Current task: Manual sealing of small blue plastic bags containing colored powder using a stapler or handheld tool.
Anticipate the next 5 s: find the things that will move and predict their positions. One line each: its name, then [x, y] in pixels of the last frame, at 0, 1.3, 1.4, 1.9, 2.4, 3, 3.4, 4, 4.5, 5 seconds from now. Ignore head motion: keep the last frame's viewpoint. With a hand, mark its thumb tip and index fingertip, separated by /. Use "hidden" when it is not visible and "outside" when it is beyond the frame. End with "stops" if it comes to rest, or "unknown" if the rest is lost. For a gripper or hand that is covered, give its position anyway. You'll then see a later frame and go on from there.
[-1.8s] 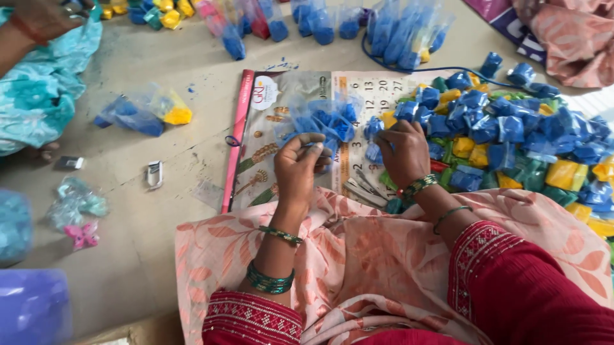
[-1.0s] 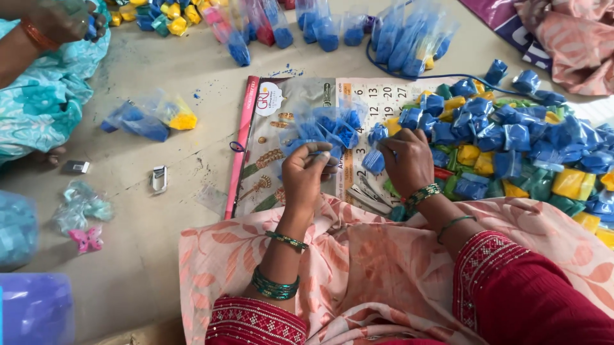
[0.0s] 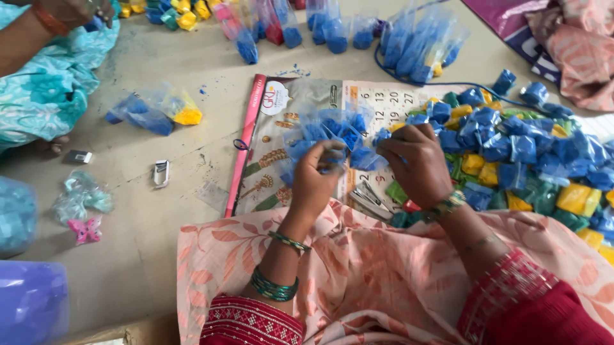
small clear bag of blue powder: [365, 157] [362, 153] [362, 153] [369, 153] [372, 160] [381, 169] [379, 166] [369, 178] stops
left hand: [344, 166]/[343, 148] [340, 144]/[341, 139] [341, 145]/[339, 142] [361, 148]/[358, 149] [361, 147]/[354, 154] [374, 158]/[369, 156] [369, 154]/[362, 155] [366, 159]/[364, 152] [371, 164]/[370, 164] [358, 158]/[363, 153]
right hand: [382, 152]/[381, 147] [369, 173]/[379, 148] [363, 177]/[375, 157] [378, 156]/[381, 147] [388, 150]/[390, 145] [406, 141]/[416, 127] [393, 151]/[391, 147] [384, 160]/[377, 151] [387, 158]/[381, 150] [392, 156]/[382, 153]

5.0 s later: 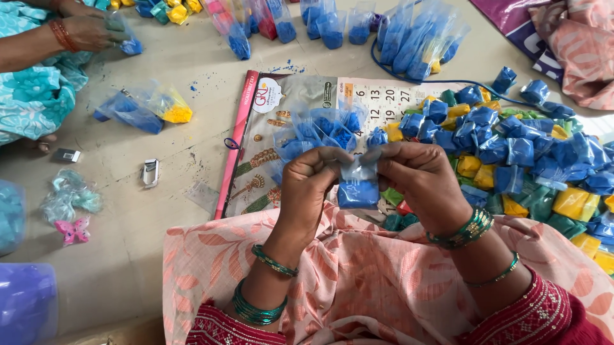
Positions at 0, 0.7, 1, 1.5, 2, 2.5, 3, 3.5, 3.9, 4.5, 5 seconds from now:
small clear bag of blue powder: [358, 187] [358, 183] [360, 182] [354, 182] [351, 182] [352, 178] [358, 177] [357, 175] [351, 176] stops
left hand: [343, 163]/[348, 159] [338, 158]/[345, 150] [353, 168]/[354, 154] [342, 159]/[347, 151] [339, 161]/[346, 162] [338, 159]/[346, 163] [351, 160]/[353, 158] [340, 162]/[347, 159] [329, 160]/[342, 160] [351, 171]/[346, 162] [353, 170]/[349, 162]
right hand: [378, 161]/[368, 158] [371, 168]/[365, 159] [375, 161]/[370, 144] [374, 162]/[362, 153] [375, 167]/[363, 161] [370, 163]/[362, 156] [371, 161]/[368, 152] [373, 163]/[368, 154] [374, 176]/[361, 163] [372, 174]/[365, 155] [367, 176]/[366, 157]

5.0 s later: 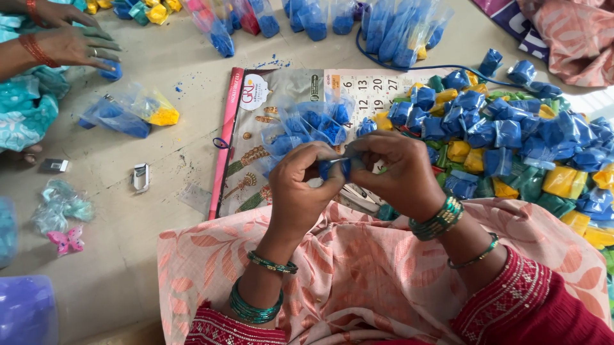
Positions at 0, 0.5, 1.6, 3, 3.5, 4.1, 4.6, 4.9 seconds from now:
small clear bag of blue powder: [335, 169] [341, 166] [324, 159] [301, 162] [321, 173] [320, 172] [325, 167] [322, 166]
small metal stapler: [358, 198] [358, 198] [358, 198] [358, 171] [351, 196] [357, 186] [364, 182] [364, 181]
left hand: [338, 166]/[333, 158] [344, 177]/[336, 169] [333, 154]/[332, 144] [319, 160]/[320, 156] [337, 177]/[334, 170] [341, 196]/[342, 174] [346, 186]/[340, 172] [345, 183]/[342, 168]
right hand: [352, 170]/[350, 151] [357, 170]/[358, 156] [344, 167]/[347, 165] [372, 186]/[352, 162] [352, 215]/[338, 190] [358, 199]/[345, 181] [359, 198]/[352, 173] [360, 196]/[356, 168]

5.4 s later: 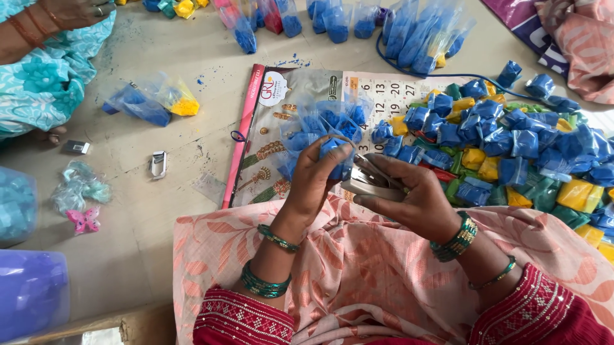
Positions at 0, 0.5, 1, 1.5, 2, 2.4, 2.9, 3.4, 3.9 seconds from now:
small clear bag of blue powder: [336, 156] [374, 176] [386, 186] [383, 184] [379, 181] [376, 179] [376, 179] [376, 179] hidden
small metal stapler: [370, 179] [416, 142] [429, 149] [375, 168] [374, 171] [377, 179] [336, 192] [323, 201] [403, 258]
left hand: [343, 147]/[349, 147] [382, 167]/[379, 168] [399, 192]/[379, 170] [367, 151]/[374, 154] [374, 165]/[376, 163] [350, 153]/[359, 152] [336, 145]/[357, 150] [323, 164]/[334, 174] [411, 203]/[415, 192]
right hand: [366, 202]/[370, 157] [415, 150]/[409, 121] [452, 127]/[413, 120] [384, 151]/[379, 129] [387, 152]/[377, 149] [417, 145]/[411, 138] [323, 247]/[333, 217] [390, 188]/[382, 167] [237, 187]/[234, 178]

